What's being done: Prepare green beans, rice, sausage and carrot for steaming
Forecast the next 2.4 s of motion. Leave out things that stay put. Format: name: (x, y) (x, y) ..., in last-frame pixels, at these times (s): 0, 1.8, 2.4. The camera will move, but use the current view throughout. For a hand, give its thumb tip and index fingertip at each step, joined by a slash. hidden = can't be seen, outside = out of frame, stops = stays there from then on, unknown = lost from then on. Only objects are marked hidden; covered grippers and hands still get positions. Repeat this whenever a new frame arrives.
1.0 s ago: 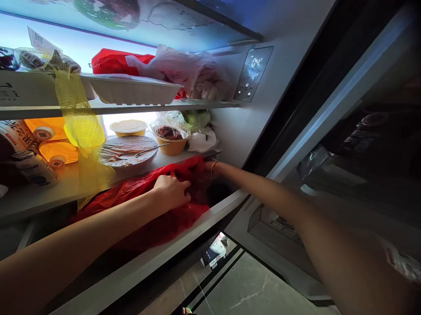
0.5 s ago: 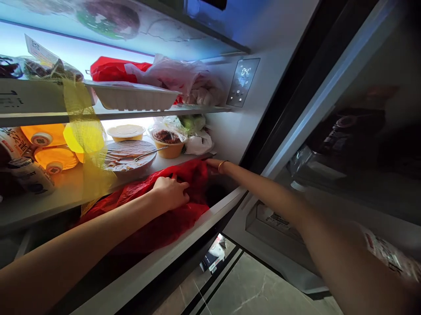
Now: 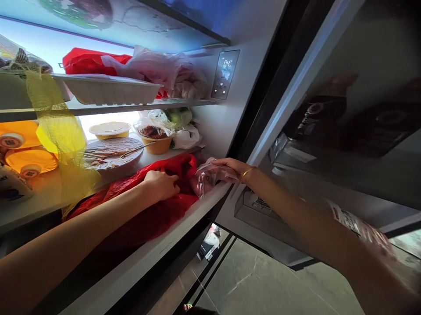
clear zip bag of carrots: (212, 178) (234, 208) (232, 201)
large red plastic bag: (145, 208) (192, 210) (192, 210)
left hand: (180, 186)/(177, 183) (263, 181)/(258, 179) (269, 144)/(256, 136)
right hand: (211, 162)/(212, 165) (244, 215)/(232, 195) (247, 203)/(241, 198)

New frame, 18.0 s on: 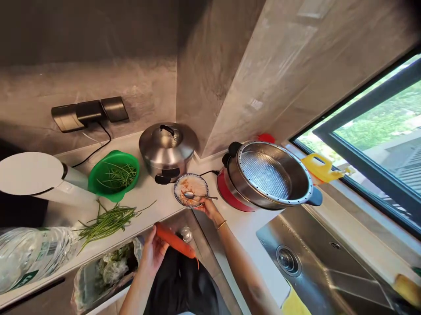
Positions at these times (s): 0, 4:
orange carrot: (175, 241) outside
left hand: (158, 228)/(161, 226) outside
right hand: (200, 203)/(199, 199) outside

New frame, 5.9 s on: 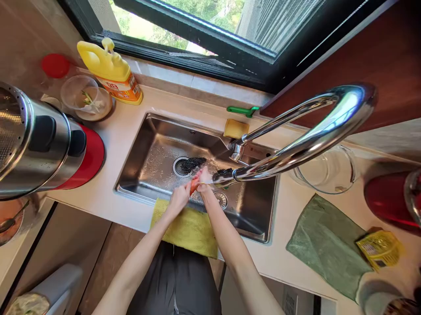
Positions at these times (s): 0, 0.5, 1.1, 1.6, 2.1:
orange carrot: (195, 184) (190, 181) (195, 181) (198, 179) (217, 194)
left hand: (192, 181)/(191, 193) (184, 178)/(186, 192) (192, 175)/(198, 189) (186, 165)/(195, 176) (210, 169)/(225, 178)
right hand: (200, 162)/(197, 163) (196, 165)/(196, 164) (201, 162)/(199, 169) (210, 169)/(210, 174) (226, 197)/(223, 196)

